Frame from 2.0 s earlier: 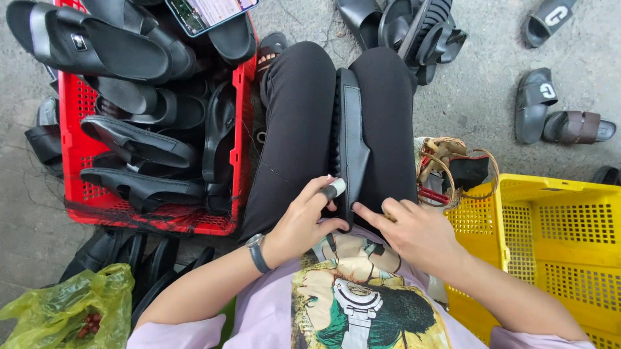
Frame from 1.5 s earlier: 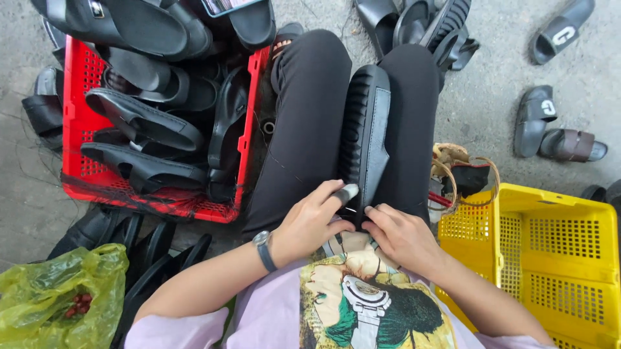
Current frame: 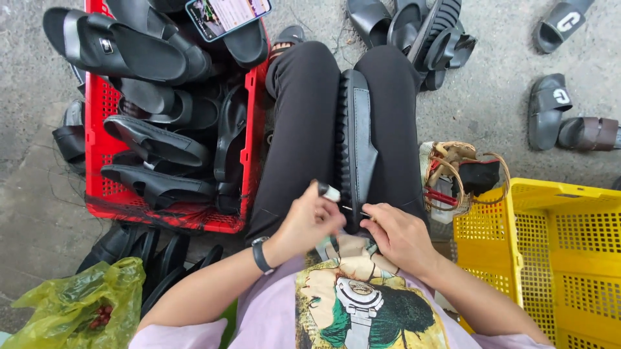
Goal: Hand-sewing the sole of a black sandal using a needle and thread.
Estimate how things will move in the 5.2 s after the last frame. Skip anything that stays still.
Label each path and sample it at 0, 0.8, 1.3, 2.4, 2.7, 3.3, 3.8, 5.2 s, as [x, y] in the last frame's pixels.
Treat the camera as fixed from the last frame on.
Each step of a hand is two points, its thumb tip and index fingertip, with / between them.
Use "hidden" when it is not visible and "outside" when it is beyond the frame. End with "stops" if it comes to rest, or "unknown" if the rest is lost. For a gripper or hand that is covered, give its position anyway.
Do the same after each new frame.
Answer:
wooden-handled sewing awl needle: [363, 214] [400, 238] [522, 199] [406, 248] [388, 228] [379, 219] [363, 219] hidden
thin black thread: [277, 214] [292, 202] [398, 210] [343, 166] [329, 141] [287, 170] hidden [283, 210]
left hand: [341, 217]/[334, 194] [364, 241]/[359, 236] [379, 174]/[365, 131] [327, 125]/[347, 141] [315, 48]/[328, 68] [347, 228]/[334, 201] [344, 239]/[344, 237] [353, 242]/[338, 240]
right hand: [362, 221]/[362, 207] [379, 239]/[378, 243] [479, 223]/[484, 202] [390, 247]/[375, 235] [375, 224]/[360, 218] [385, 229]/[363, 214] [367, 227]/[362, 212] [437, 247]/[419, 229]

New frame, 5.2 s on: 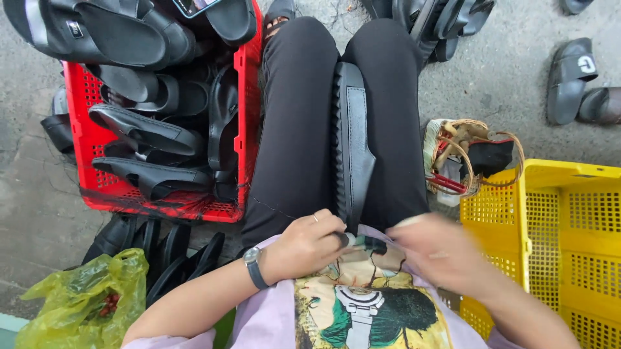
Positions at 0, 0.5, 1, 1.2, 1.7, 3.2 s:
black slide sandal: [353, 145] [354, 140] [353, 139] [352, 141] [352, 132] [350, 142]
wooden-handled sewing awl needle: hidden hidden [390, 212] [384, 212] [364, 209] [375, 212]
thin black thread: [278, 210] [295, 199] [317, 185] [270, 167] hidden [263, 209]
left hand: [351, 245]/[336, 242] [338, 208]/[342, 220] [305, 146]/[282, 140] [350, 221]/[333, 194] [339, 232]/[339, 224] [342, 216]/[334, 198]
right hand: [441, 248]/[423, 229] [385, 245]/[373, 223] [380, 228]/[366, 203] [376, 234]/[364, 205] [369, 219]/[362, 203] [393, 220]/[363, 205]

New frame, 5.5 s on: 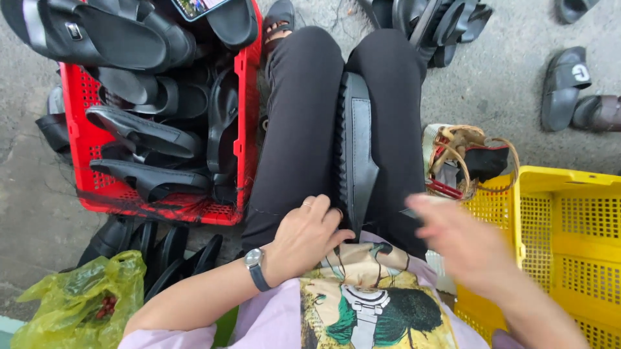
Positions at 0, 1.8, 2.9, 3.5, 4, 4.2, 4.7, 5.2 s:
black slide sandal: [356, 153] [369, 195] [356, 144] [353, 139] [353, 146] [353, 140] [356, 151] [358, 157]
wooden-handled sewing awl needle: [412, 213] hidden [388, 213] [368, 212] [369, 211] [365, 210] [363, 211] [362, 216]
thin black thread: [272, 213] hidden [273, 168] [264, 188] [257, 203] [254, 206] hidden hidden
left hand: [351, 235]/[332, 224] [341, 216]/[347, 227] [352, 224]/[335, 197] [335, 236]/[346, 231] [320, 240]/[304, 245] [331, 232]/[343, 231] [313, 249]/[311, 256] [315, 260]/[315, 263]
right hand: [437, 232]/[415, 205] [386, 239]/[377, 234] [396, 216]/[369, 204] [373, 220]/[371, 208] [370, 224]/[368, 207] [371, 218]/[366, 203] [369, 222]/[363, 206] [368, 228]/[363, 211]

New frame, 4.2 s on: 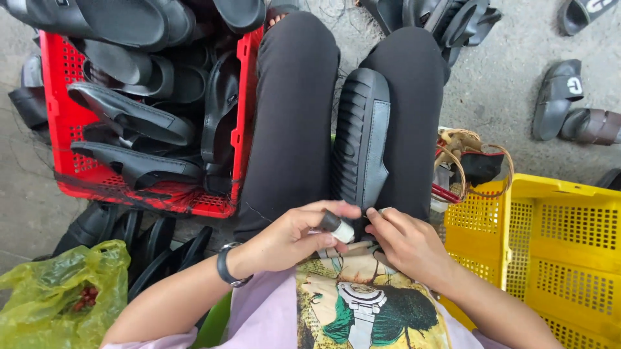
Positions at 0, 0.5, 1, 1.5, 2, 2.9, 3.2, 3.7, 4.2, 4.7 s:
black slide sandal: [362, 147] [366, 160] [368, 166] [371, 163] [375, 163] [366, 158] [364, 153] [367, 149] [371, 152] [377, 146]
wooden-handled sewing awl needle: [368, 217] [368, 219] [366, 224] [370, 225] [395, 242] [368, 225] [369, 223] [381, 231] [394, 240] [409, 250]
thin black thread: [258, 211] hidden hidden hidden hidden [260, 215] [260, 226] [274, 212] [398, 219] [390, 226]
left hand: [336, 241]/[349, 241] [315, 256]/[312, 262] [319, 269]/[319, 272] [355, 265]/[344, 253] [369, 262]/[375, 236] [338, 240]/[329, 216] [340, 235]/[352, 225] [374, 234]/[367, 223] [363, 241]/[337, 246] [355, 204]/[368, 221]
right hand: [373, 226]/[370, 210] [372, 231]/[368, 214] [370, 236]/[367, 220] [375, 233]/[370, 217] [391, 268]/[399, 235] [369, 244]/[375, 223] [372, 234]/[375, 221] [427, 253]/[403, 227] [586, 199]/[592, 198] [389, 250]/[381, 239]

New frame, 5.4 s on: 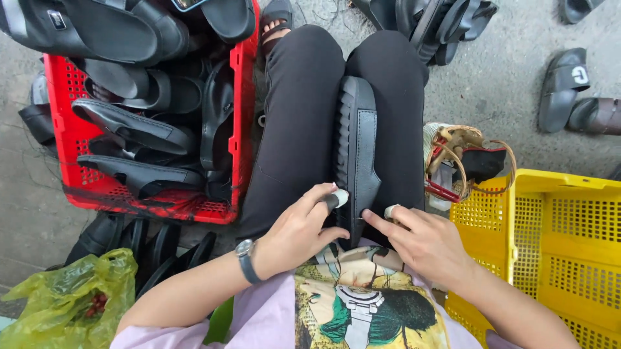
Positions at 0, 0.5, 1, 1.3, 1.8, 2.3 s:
wooden-handled sewing awl needle: [384, 222] [369, 219] [375, 224] [379, 228] [407, 221] [399, 228]
thin black thread: hidden hidden [270, 216] [271, 210] [380, 216] [344, 185]
left hand: [347, 232]/[332, 201] [348, 237]/[328, 230] [357, 225]/[337, 224] [355, 238]/[344, 244] [350, 235]/[326, 232] [323, 116]/[325, 154]
right hand: [394, 227]/[367, 213] [373, 235]/[377, 218] [406, 239]/[379, 217] [397, 240]/[385, 228] [433, 235]/[423, 221] [381, 224]/[371, 213]

